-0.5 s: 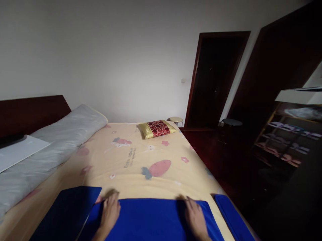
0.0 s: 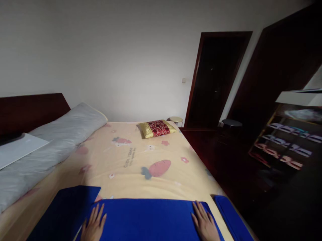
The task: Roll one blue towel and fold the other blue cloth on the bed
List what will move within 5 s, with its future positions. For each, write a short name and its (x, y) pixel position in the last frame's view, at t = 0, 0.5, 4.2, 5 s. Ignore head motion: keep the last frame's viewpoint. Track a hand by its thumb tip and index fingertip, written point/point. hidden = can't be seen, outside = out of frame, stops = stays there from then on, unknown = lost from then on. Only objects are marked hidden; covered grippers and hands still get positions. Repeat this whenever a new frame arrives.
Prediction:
large blue cloth: (151, 222) (151, 222) outside outside
left hand: (104, 216)/(102, 205) (140, 214)/(140, 201) (115, 196)/(114, 198) outside
right hand: (191, 214)/(192, 202) (158, 223)/(156, 208) unknown

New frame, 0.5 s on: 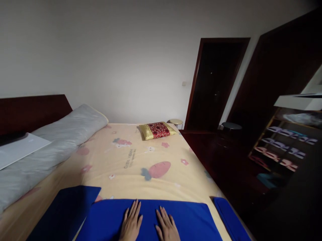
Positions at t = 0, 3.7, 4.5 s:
large blue cloth: (150, 222) outside outside
left hand: (140, 215)/(140, 202) (117, 194)/(116, 196) outside/(89, 236)

